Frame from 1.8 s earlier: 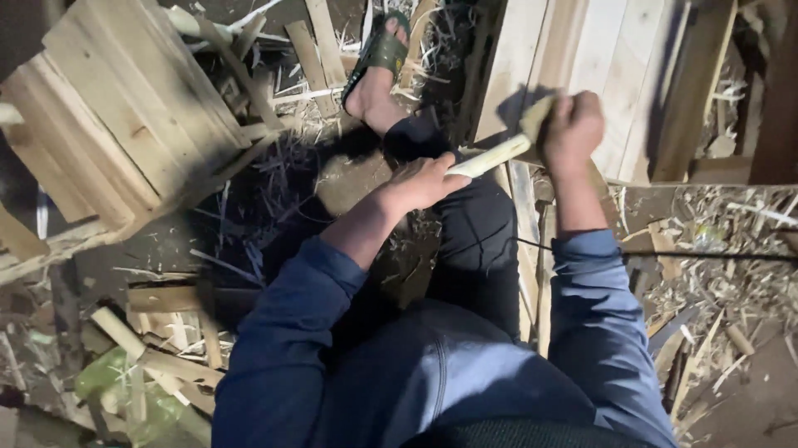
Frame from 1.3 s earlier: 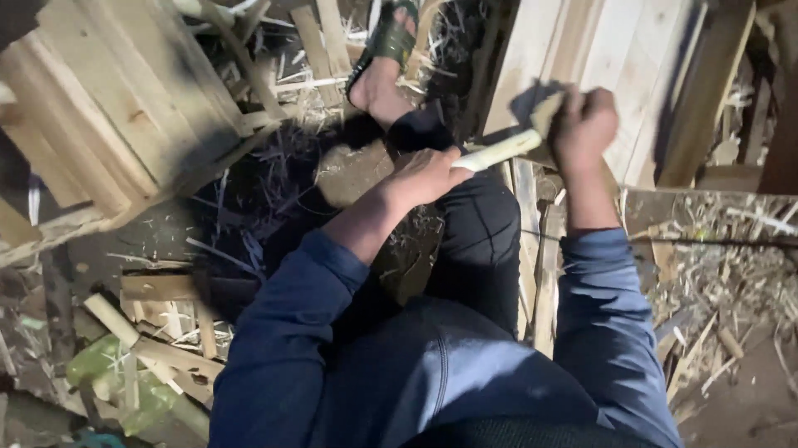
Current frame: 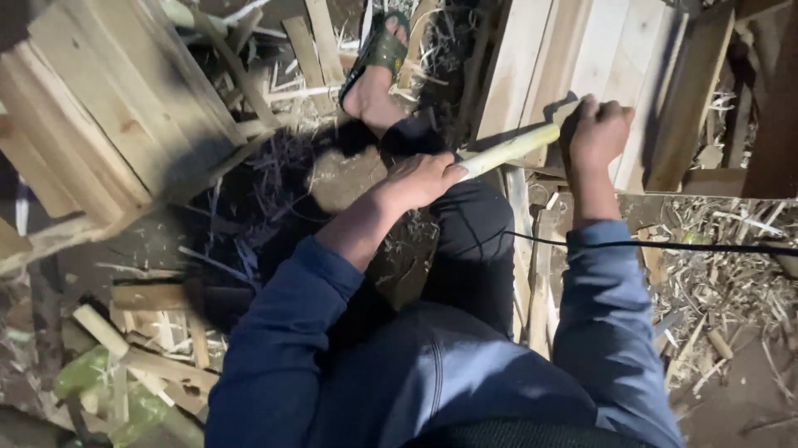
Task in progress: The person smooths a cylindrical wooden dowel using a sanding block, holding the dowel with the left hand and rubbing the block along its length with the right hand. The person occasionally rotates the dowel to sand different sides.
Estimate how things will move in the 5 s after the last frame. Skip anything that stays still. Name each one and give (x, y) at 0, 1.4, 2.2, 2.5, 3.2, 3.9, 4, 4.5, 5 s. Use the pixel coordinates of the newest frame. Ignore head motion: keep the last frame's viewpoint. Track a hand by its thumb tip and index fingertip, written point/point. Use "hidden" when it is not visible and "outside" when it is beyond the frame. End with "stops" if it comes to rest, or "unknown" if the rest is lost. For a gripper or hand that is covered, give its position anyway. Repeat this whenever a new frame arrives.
pale wooden dowel: (497, 154) (473, 160) (480, 158) (474, 162) (477, 158) (485, 156) (482, 157) (489, 158) (494, 154)
tan and red sandpaper piece: (566, 122) (501, 132) (541, 118) (552, 122) (559, 123) (569, 132) (533, 134) (546, 125) (586, 119)
left hand: (461, 168)/(449, 177) (458, 185)/(446, 162) (446, 187)/(438, 175) (445, 190)/(436, 175) (445, 183)/(439, 171) (438, 174)/(435, 161) (444, 176)/(442, 156) (454, 177)/(442, 159) (454, 179)/(447, 155)
right hand: (588, 102)/(596, 117) (515, 115)/(529, 114) (562, 92)/(568, 101) (564, 100)/(581, 110) (577, 100)/(588, 114) (600, 105)/(595, 123) (556, 103)/(558, 118) (560, 106)/(569, 108) (620, 99)/(627, 110)

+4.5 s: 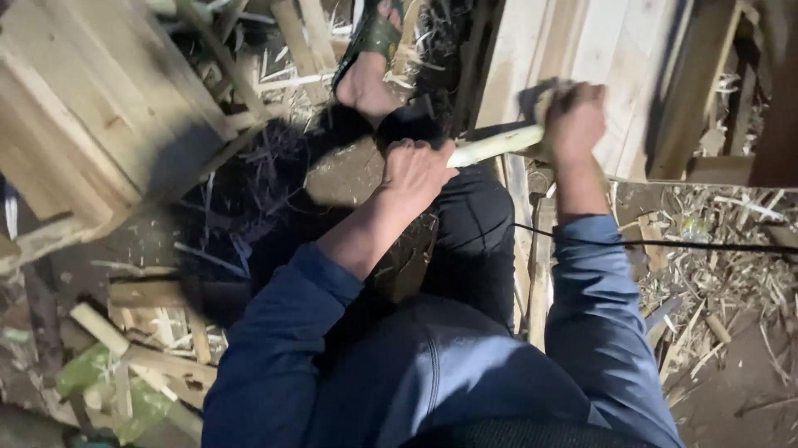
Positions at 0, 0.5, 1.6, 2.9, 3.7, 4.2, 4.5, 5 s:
pale wooden dowel: (486, 148) (492, 143) (490, 128) (518, 109) (487, 131) (483, 134) (487, 133) (508, 125)
tan and red sandpaper piece: (545, 112) (586, 105) (571, 113) (502, 113) (508, 111) (508, 119) (542, 107) (470, 131)
left hand: (450, 168)/(438, 151) (451, 171)/(443, 146) (455, 164)/(437, 146) (458, 150)/(455, 136) (457, 156)/(453, 136) (458, 155)/(452, 132) (450, 154)/(447, 137) (452, 165)/(444, 146)
right hand: (559, 91)/(568, 93) (621, 82)/(629, 93) (604, 89)/(610, 93) (523, 154)/(505, 120) (512, 165)/(507, 120) (523, 149)/(514, 118) (554, 140)/(551, 106) (482, 175)/(475, 139)

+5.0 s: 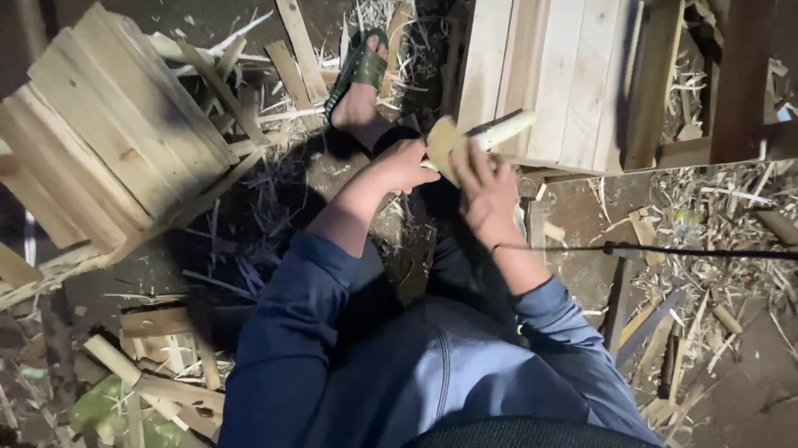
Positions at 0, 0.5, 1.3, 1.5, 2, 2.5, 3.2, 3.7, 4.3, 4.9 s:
pale wooden dowel: (481, 138) (476, 138) (445, 157) (455, 150) (446, 153) (436, 157) (456, 145) (451, 148) (451, 129) (438, 141)
tan and red sandpaper piece: (448, 147) (452, 143) (459, 137) (524, 100) (512, 113) (455, 138) (525, 102) (513, 100) (434, 134) (502, 91)
left hand: (432, 179)/(425, 163) (427, 171)/(423, 166) (423, 171)/(419, 172) (421, 169)/(417, 174) (418, 167)/(414, 174) (417, 160)/(416, 164) (418, 161)/(413, 161) (415, 161)/(410, 168) (403, 151)/(406, 160) (403, 152)/(404, 158)
right hand: (464, 187)/(453, 153) (479, 189)/(460, 146) (484, 178)/(463, 138) (529, 140)/(532, 100) (512, 143)/(524, 101) (479, 173)/(469, 134) (527, 126)/(526, 110) (527, 125)/(517, 96) (462, 171)/(440, 137) (513, 133)/(509, 96)

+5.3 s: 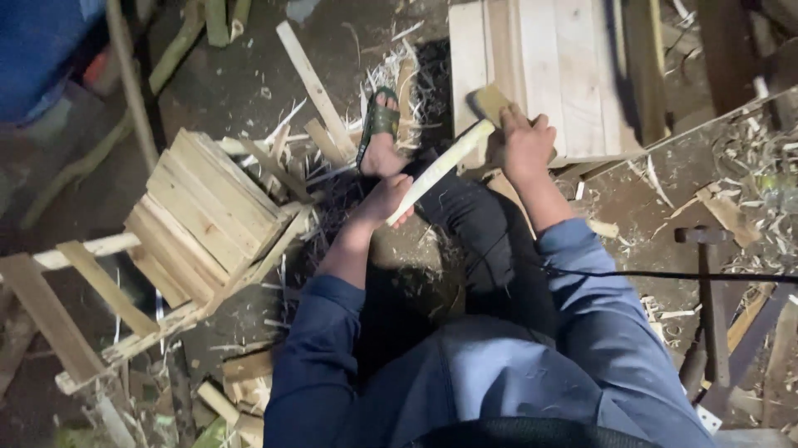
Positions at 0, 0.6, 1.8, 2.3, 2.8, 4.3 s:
pale wooden dowel: (440, 168) (417, 181) (435, 121) (493, 165) (475, 181) (467, 182)
tan and red sandpaper piece: (495, 108) (449, 132) (485, 179) (476, 182) (539, 132) (491, 153)
left hand: (413, 182)/(417, 192) (404, 189)/(412, 174) (414, 177)/(413, 175) (451, 206)/(435, 201) (442, 213)/(432, 208) (443, 212)/(432, 210)
right hand: (512, 134)/(498, 110) (479, 172)/(459, 131) (493, 169)/(462, 161) (480, 199)/(486, 169) (557, 144)/(569, 115) (503, 178)/(505, 152)

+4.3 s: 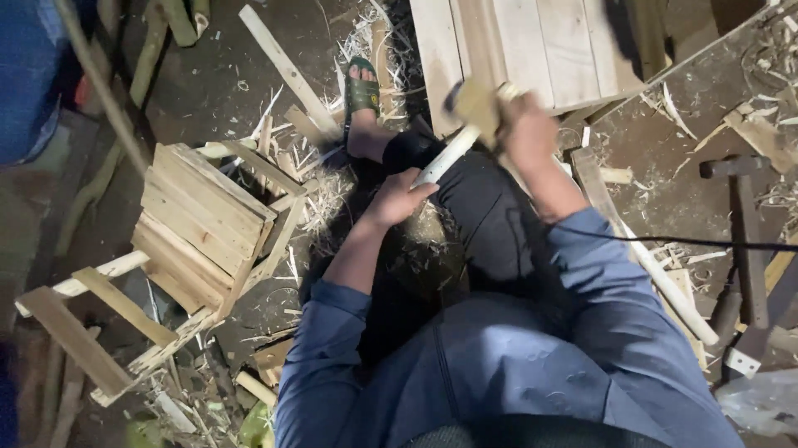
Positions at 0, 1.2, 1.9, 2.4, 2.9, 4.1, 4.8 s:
pale wooden dowel: (458, 147) (458, 148) (458, 148) (452, 138) (446, 147) (462, 124) (443, 147)
tan and red sandpaper piece: (479, 109) (538, 59) (553, 81) (543, 56) (492, 91) (437, 142) (474, 73)
right hand: (502, 133)/(499, 101) (568, 76)/(568, 57) (465, 162)/(460, 141) (544, 86)/(559, 49) (492, 126)/(497, 87) (479, 187)/(456, 156) (500, 115)/(483, 77)

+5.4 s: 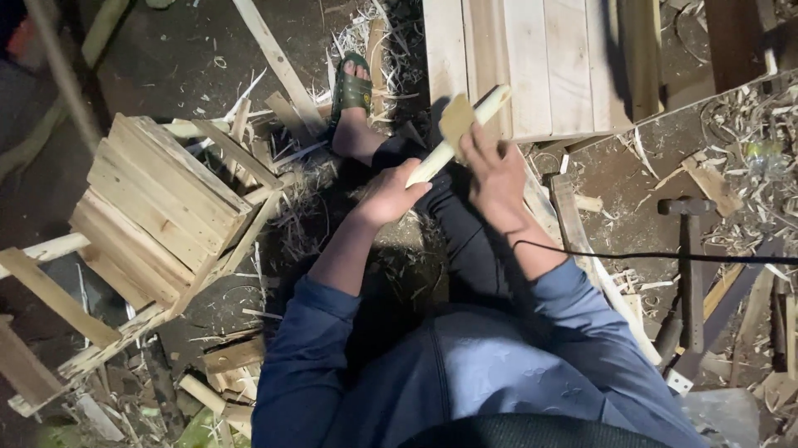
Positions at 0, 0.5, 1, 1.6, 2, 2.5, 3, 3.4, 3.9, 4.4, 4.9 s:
pale wooden dowel: (444, 152) (469, 126) (443, 161) (462, 146) (451, 157) (475, 141) (527, 127) (519, 132) (512, 124) (488, 130) (469, 133)
tan and red sandpaper piece: (460, 124) (453, 147) (451, 143) (425, 158) (499, 86) (425, 164) (445, 178) (482, 121) (472, 111) (513, 110) (481, 86)
left hand: (430, 188)/(418, 165) (427, 184)/(418, 163) (428, 197)/(425, 172) (429, 203)/(424, 169) (427, 201)/(424, 166) (432, 194)/(435, 166) (496, 150)/(495, 143) (507, 148)/(498, 141) (503, 148)/(490, 139) (460, 155)/(467, 139) (452, 168)/(445, 149)
right hand: (476, 167)/(462, 135) (460, 187)/(452, 152) (462, 192)/(456, 150) (455, 200)/(434, 170) (519, 134)/(506, 92) (464, 215)/(442, 179) (469, 212)/(451, 182) (506, 144)/(502, 120) (501, 130)/(490, 110) (521, 124)/(530, 84) (510, 126)/(489, 89)

